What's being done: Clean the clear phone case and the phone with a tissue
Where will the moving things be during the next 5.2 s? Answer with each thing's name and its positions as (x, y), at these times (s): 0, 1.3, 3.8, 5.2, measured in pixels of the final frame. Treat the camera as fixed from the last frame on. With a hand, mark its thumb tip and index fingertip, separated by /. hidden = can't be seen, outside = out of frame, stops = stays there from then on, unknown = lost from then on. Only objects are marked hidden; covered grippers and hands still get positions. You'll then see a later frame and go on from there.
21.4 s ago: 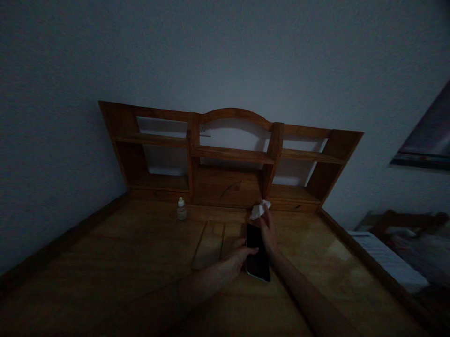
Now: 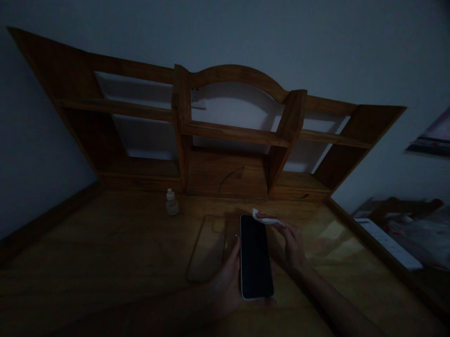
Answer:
white tissue: (266, 219) (257, 221) (271, 216) (257, 224)
left hand: (239, 235)/(271, 252) (235, 237)/(269, 253) (244, 235)/(277, 265) (239, 235)/(275, 258)
right hand: (277, 224)/(263, 219) (268, 228)/(254, 222) (270, 219)/(262, 223) (261, 232)/(252, 219)

